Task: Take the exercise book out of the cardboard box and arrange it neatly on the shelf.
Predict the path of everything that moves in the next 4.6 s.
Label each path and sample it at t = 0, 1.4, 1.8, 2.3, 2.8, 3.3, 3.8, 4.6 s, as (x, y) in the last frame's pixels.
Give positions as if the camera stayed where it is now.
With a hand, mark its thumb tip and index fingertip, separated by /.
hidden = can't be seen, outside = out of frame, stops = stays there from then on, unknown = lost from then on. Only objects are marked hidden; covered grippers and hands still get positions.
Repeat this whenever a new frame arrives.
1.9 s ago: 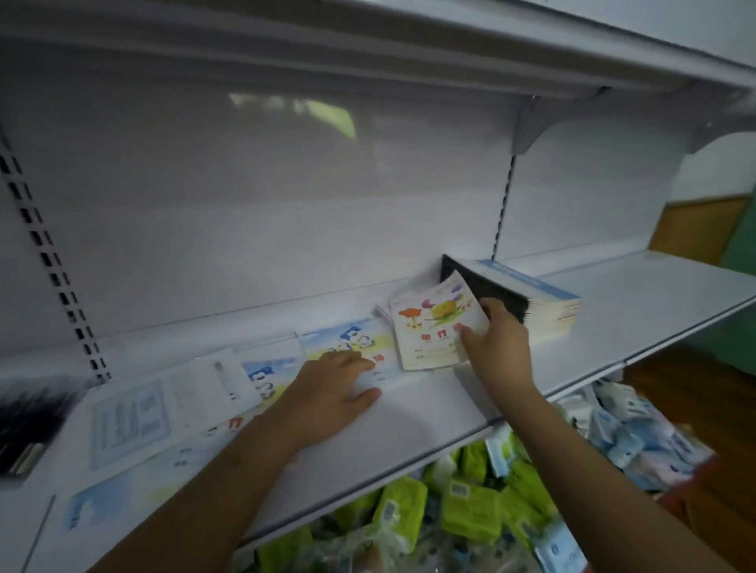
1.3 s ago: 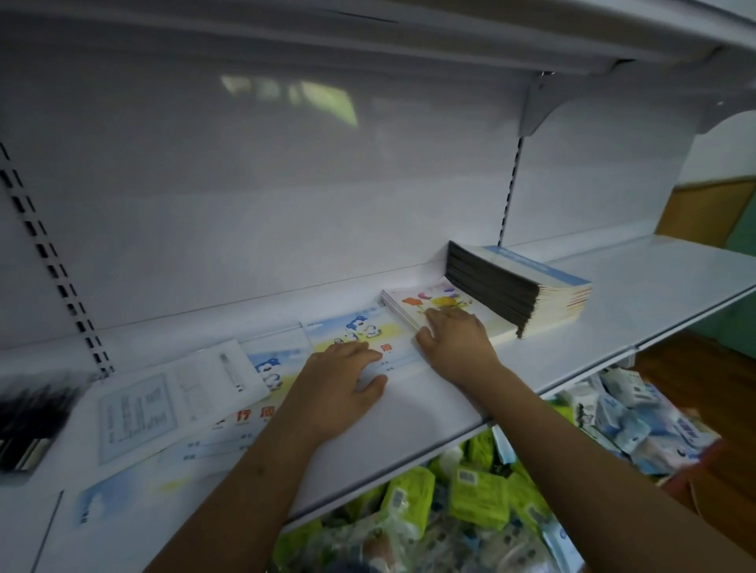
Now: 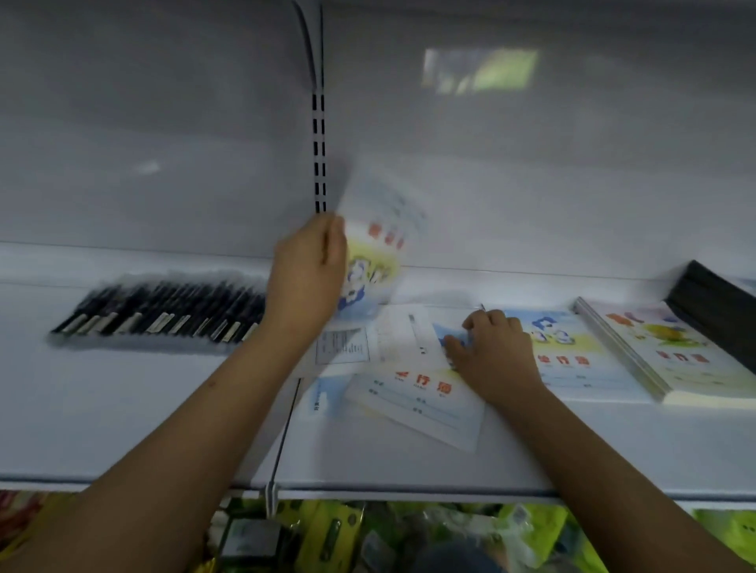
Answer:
blue cartoon exercise book: (376, 250) (466, 295) (475, 308) (416, 297) (504, 293) (468, 331) (439, 262) (496, 273)
blue cartoon exercise book: (425, 388) (425, 388) (425, 388) (425, 388) (433, 369) (390, 344) (396, 294) (493, 280)
blue cartoon exercise book: (327, 396) (327, 396) (327, 396) (327, 396) (327, 396) (327, 396) (327, 396) (416, 394)
left hand: (334, 217)/(336, 253) (373, 225)/(382, 248) (380, 287)/(400, 295) (396, 288)/(395, 270) (439, 371)/(396, 324) (382, 284)/(385, 296) (378, 250)/(383, 248) (413, 439)/(426, 366)
right hand: (450, 332)/(465, 324) (521, 297)/(515, 293) (554, 252)/(523, 230) (449, 279)/(462, 285) (546, 296)/(533, 294) (480, 280)/(478, 289) (473, 259)/(504, 265) (514, 295)/(522, 284)

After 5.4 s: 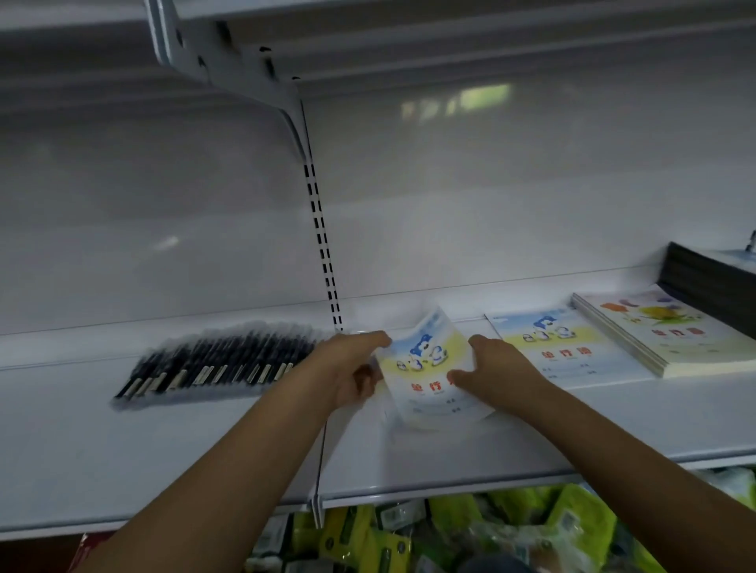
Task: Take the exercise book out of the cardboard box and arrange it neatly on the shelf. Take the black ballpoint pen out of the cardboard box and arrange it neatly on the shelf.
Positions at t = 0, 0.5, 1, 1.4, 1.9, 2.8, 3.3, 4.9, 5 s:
blue cartoon exercise book: (431, 369) (441, 298) (546, 338) (573, 343) (570, 341) hidden hidden hidden hidden
left hand: (393, 349)/(385, 354) (405, 308)/(406, 280) (538, 363)/(499, 343) (578, 383)/(532, 351) (571, 377)/(526, 326) unknown
right hand: (445, 369)/(465, 354) (484, 287)/(486, 281) (603, 306)/(603, 303) (658, 322)/(650, 351) (622, 338)/(631, 319) outside outside outside outside

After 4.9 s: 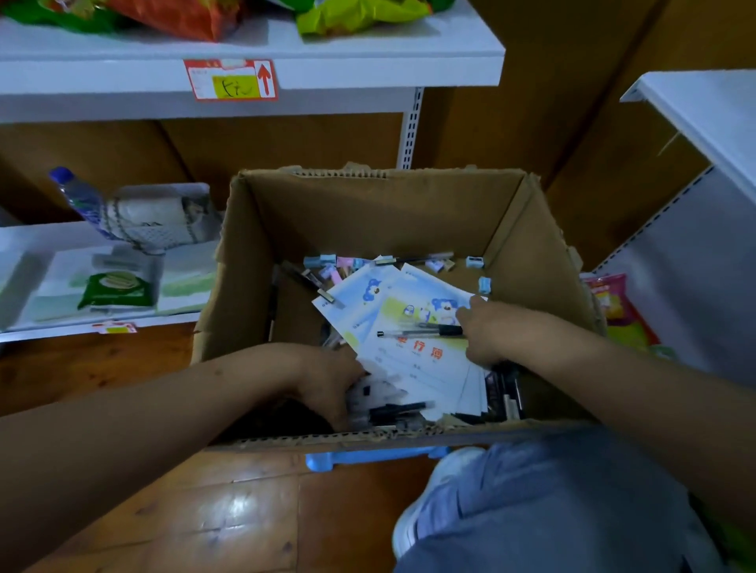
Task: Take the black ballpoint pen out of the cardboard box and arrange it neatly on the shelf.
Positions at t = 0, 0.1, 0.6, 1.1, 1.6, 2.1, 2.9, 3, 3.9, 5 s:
bunch of black ballpoint pens: (376, 396) (379, 404) (368, 408) (369, 405) (365, 354) (368, 308) hidden hidden hidden hidden
bunch of black ballpoint pens: hidden hidden hidden (492, 339) (491, 365) (480, 342) hidden hidden hidden hidden
left hand: (356, 426)/(354, 395) (354, 428)/(346, 405) (332, 428)/(326, 418) (328, 432)/(319, 410) (342, 393)/(337, 383) (363, 356)/(363, 337) unknown
right hand: (475, 345)/(458, 314) (482, 362)/(447, 308) (499, 370)/(495, 355) (507, 370)/(510, 373) (507, 358)/(493, 345) (520, 327)/(512, 330) unknown

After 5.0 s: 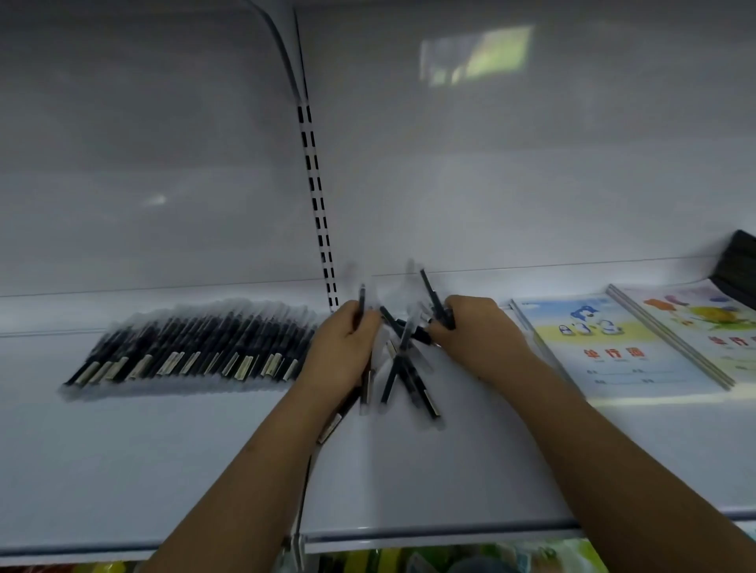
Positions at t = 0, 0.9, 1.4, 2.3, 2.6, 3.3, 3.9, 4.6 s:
bunch of black ballpoint pens: (356, 354) (358, 314) (343, 319) (266, 373) (260, 371) (321, 305) (393, 356) (331, 332)
bunch of black ballpoint pens: (437, 307) (433, 304) (424, 324) (404, 356) (344, 377) (476, 270) (485, 329) (426, 362)
left hand: (373, 309)/(370, 334) (396, 302)/(393, 292) (365, 286)/(383, 292) (272, 302)/(285, 323) (267, 312)/(284, 326) (335, 271)/(356, 280) (398, 382)/(397, 374) (353, 331)/(351, 329)
right hand: (429, 320)/(449, 332) (418, 286)/(404, 307) (412, 294)/(393, 343) (388, 314)/(382, 283) (339, 343)/(361, 345) (463, 252)/(463, 254) (447, 321)/(474, 346) (421, 392)/(457, 384)

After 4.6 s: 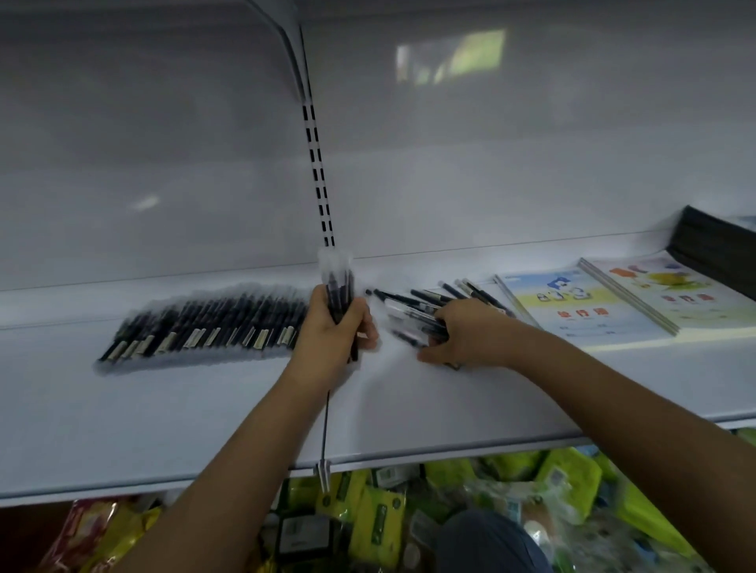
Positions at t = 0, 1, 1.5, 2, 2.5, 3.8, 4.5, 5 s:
bunch of black ballpoint pens: (340, 301) (368, 286) (353, 299) (366, 301) (363, 300) (367, 289) (414, 287) (423, 283)
bunch of black ballpoint pens: (423, 325) (472, 288) (491, 268) (492, 287) (487, 288) (544, 265) (541, 282) (553, 285)
left hand: (358, 299)/(357, 298) (381, 278)/(386, 291) (376, 280)/(367, 295) (388, 277)/(392, 286) (386, 281)/(394, 285) (388, 284)/(386, 287) (421, 302)/(411, 301) (418, 298)/(410, 293)
right hand: (419, 352)/(450, 341) (462, 290)/(481, 298) (479, 270)/(483, 293) (470, 270)/(456, 272) (451, 285)/(444, 289) (513, 268)/(512, 269) (519, 275)/(522, 297) (533, 271)/(530, 301)

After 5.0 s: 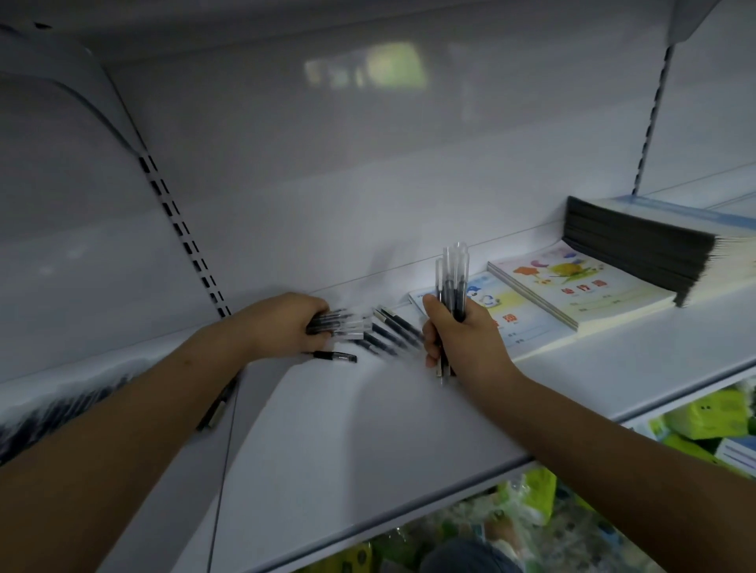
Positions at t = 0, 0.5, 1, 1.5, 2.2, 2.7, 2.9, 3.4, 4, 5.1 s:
bunch of black ballpoint pens: (328, 323) (348, 319) (364, 324) (272, 344) (260, 358) (244, 360) (245, 361) (249, 357) (325, 324) (31, 428)
bunch of black ballpoint pens: (451, 305) (459, 304) (465, 302) (428, 283) (372, 331) (393, 317) (386, 351) (361, 334) (408, 308) (138, 386)
left hand: (327, 339)/(315, 337) (352, 341)/(335, 330) (360, 339)/(347, 329) (296, 314)/(295, 338) (282, 322)/(278, 348) (265, 322)/(263, 345) (269, 322)/(264, 345) (276, 323)/(269, 345) (350, 322)/(341, 325) (31, 413)/outside
right hand: (429, 294)/(432, 326) (434, 291)/(438, 317) (439, 288)/(443, 313) (412, 300)/(424, 305) (376, 355)/(382, 337) (376, 323)/(406, 328) (371, 339)/(406, 345) (375, 350)/(380, 346) (382, 326)/(383, 325) (102, 394)/(161, 371)

